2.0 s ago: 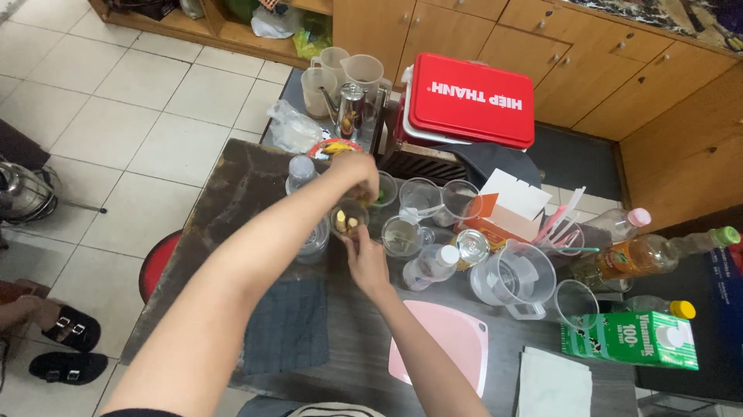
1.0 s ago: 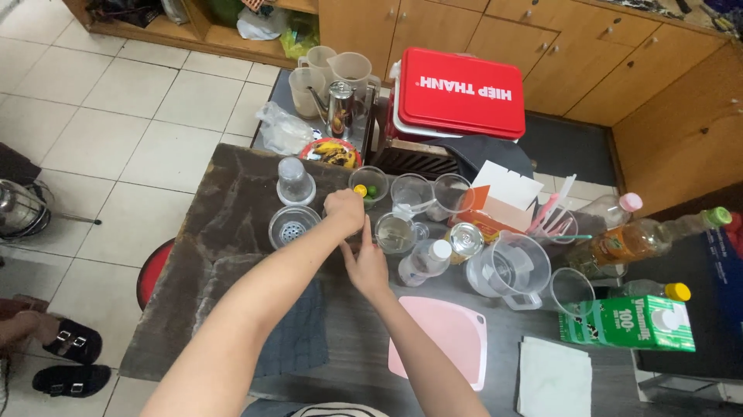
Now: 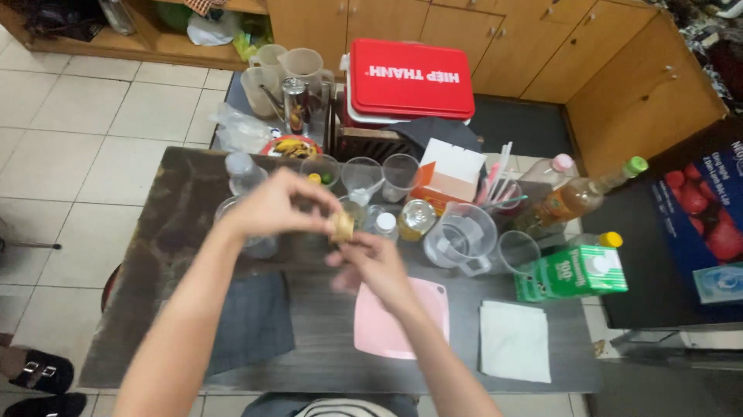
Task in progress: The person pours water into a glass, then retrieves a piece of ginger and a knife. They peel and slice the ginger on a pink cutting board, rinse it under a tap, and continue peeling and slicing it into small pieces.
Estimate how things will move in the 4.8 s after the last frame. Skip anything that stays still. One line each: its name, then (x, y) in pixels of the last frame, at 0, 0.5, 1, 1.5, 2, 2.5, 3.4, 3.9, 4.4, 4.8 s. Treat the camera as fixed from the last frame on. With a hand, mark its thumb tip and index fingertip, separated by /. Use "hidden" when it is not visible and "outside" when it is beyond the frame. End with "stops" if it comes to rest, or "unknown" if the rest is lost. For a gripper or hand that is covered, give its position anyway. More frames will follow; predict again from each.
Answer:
ginger chunk: (341, 226) (406, 291) (400, 295) (403, 296) (406, 298) (406, 298) (406, 298) (406, 297) (407, 305) (409, 304)
pink-handled knife: hidden hidden hidden (541, 144) (552, 222) (535, 266) (546, 274) (446, 300) (437, 304) (429, 315)
pink knife sheath: hidden hidden hidden (516, 166) (504, 215) (511, 231) hidden hidden hidden hidden
left hand: (332, 233)/(343, 211) (403, 291)/(409, 281) (400, 288)/(396, 276) (456, 294)/(450, 274) (494, 189)/(493, 189) (532, 235)/(536, 213) (525, 152)/(524, 154) (399, 302)/(407, 280) (409, 317)/(398, 299) (407, 313)/(403, 302)
right hand: (343, 246)/(336, 239) (512, 168)/(512, 157) (496, 171)/(493, 166) (552, 140)/(548, 143) (578, 223)/(585, 224) (521, 274)/(519, 288) (547, 279)/(533, 281) (455, 306)/(444, 312) (450, 312)/(439, 316) (444, 328)/(435, 324)

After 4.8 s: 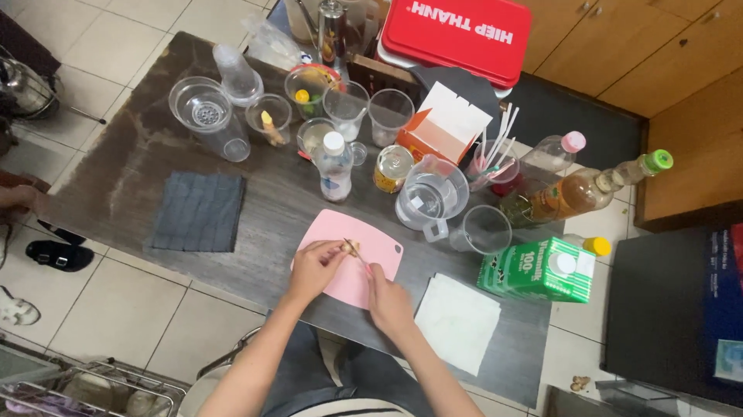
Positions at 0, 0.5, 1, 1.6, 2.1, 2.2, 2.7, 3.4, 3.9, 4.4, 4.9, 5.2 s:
pink-handled knife: (362, 262) (362, 266) (383, 258) (380, 258) (370, 257) stops
left hand: (345, 255)/(345, 243) (346, 253)/(345, 242) (341, 263)/(340, 247) (358, 268)/(360, 245) (360, 251)/(358, 238) (359, 248)/(361, 239) (358, 249)/(363, 243) (350, 256)/(353, 239) stops
right hand: (371, 277)/(367, 274) (371, 282)/(368, 276) (381, 275)/(381, 253) (386, 272)/(387, 253) (373, 272)/(374, 244) (371, 268)/(370, 245) (372, 268)/(365, 245) (378, 277)/(376, 264) (375, 284)/(373, 275) stops

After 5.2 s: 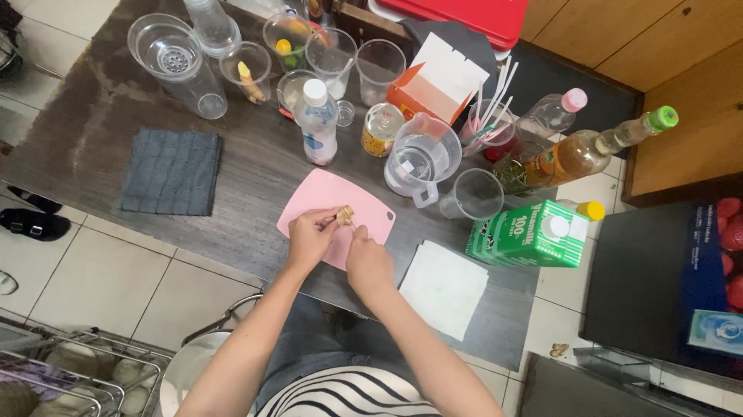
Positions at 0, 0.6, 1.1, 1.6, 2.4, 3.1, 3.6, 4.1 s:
right hand: (359, 246)/(361, 245) (365, 248)/(367, 247) (364, 241)/(365, 243) (364, 238)/(366, 236) (359, 233)/(368, 246) (359, 234)/(365, 247) (361, 236)/(368, 250) (369, 250)/(375, 259)

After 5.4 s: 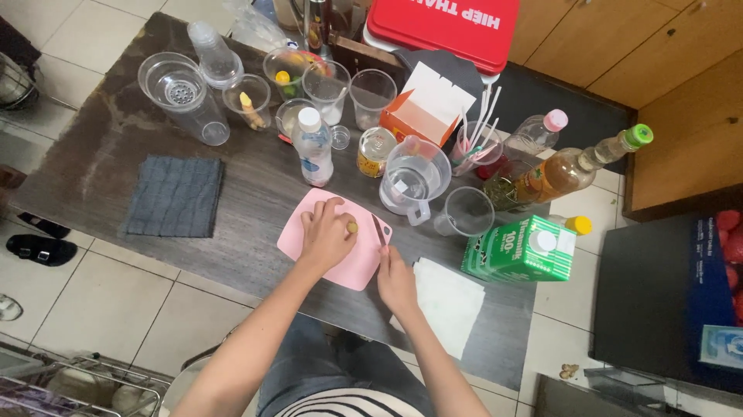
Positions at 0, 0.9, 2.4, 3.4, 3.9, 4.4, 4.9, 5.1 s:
ginger chunk: hidden (325, 231) (329, 231) hidden hidden (260, 117) stops
pink-handled knife: (381, 237) (366, 240) (348, 247) (367, 238) (378, 235) (377, 218) (381, 235) (381, 235)
left hand: (351, 237)/(349, 230) (320, 247)/(331, 222) (324, 228)/(325, 220) (256, 100)/(258, 87) (251, 73)/(256, 70) (347, 245)/(344, 229) stops
right hand: (385, 248)/(378, 253) (370, 256)/(366, 254) (353, 263)/(358, 263) (372, 248)/(368, 265) (382, 248)/(385, 241) (368, 246)/(369, 228) (355, 231)/(354, 220) (356, 232)/(359, 220)

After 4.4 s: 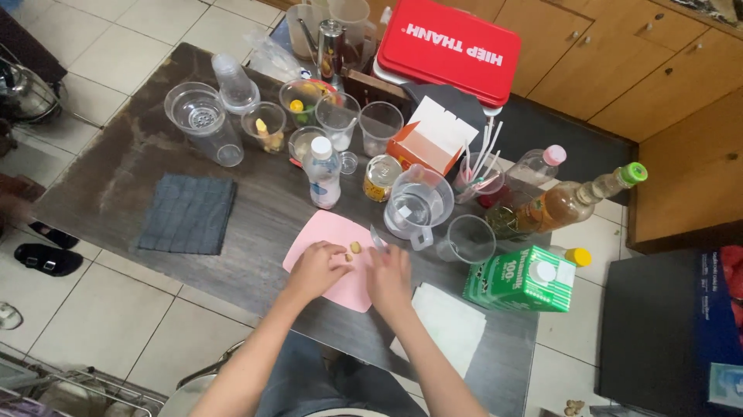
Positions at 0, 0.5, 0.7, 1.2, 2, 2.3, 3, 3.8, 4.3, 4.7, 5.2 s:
larger ginger slice: (356, 247) (356, 247) (357, 247) (408, 228) outside outside outside (394, 297) (362, 274) (362, 278) (361, 267)
smaller ginger slice: (349, 257) (348, 260) (350, 263) (383, 226) (677, 401) outside outside (356, 279) (349, 270) (350, 272) (358, 262)
left hand: (349, 268)/(347, 252) (346, 264)/(346, 255) (348, 266)/(347, 258) (378, 230)/(381, 218) (626, 385)/(634, 374) outside (596, 410)/(599, 384) (350, 278)/(352, 268) (343, 279)/(350, 262) (346, 277)/(350, 267) (351, 267)/(357, 257)
right hand: (370, 270)/(372, 252) (358, 254)/(357, 244) (359, 255)/(362, 244) (403, 240)/(407, 220) outside outside outside/(647, 411) (390, 304)/(396, 291) (361, 280)/(362, 270) (362, 286)/(364, 274) (360, 276)/(360, 263)

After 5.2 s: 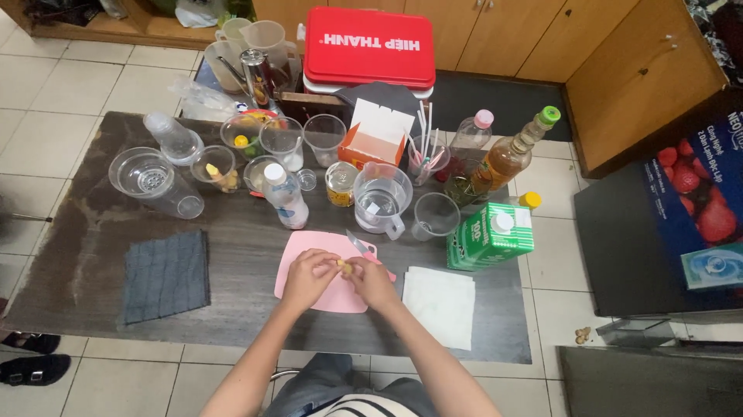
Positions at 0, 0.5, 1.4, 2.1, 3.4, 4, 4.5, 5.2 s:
larger ginger slice: (346, 268) (334, 251) (347, 268) stops
left hand: (336, 270)/(339, 259) (331, 259)/(331, 247) (316, 255)/(317, 255) (320, 234)/(319, 235) (323, 237)/(325, 227) (326, 232)/(322, 236) (287, 241)/(287, 248) (272, 242)/(275, 256)
right hand: (347, 276)/(344, 265) (336, 248)/(327, 245) (353, 240)/(348, 239) (360, 256)/(358, 261) (348, 252)/(347, 252) (364, 258)/(359, 260) (361, 257)/(357, 259) (367, 264)/(367, 262)

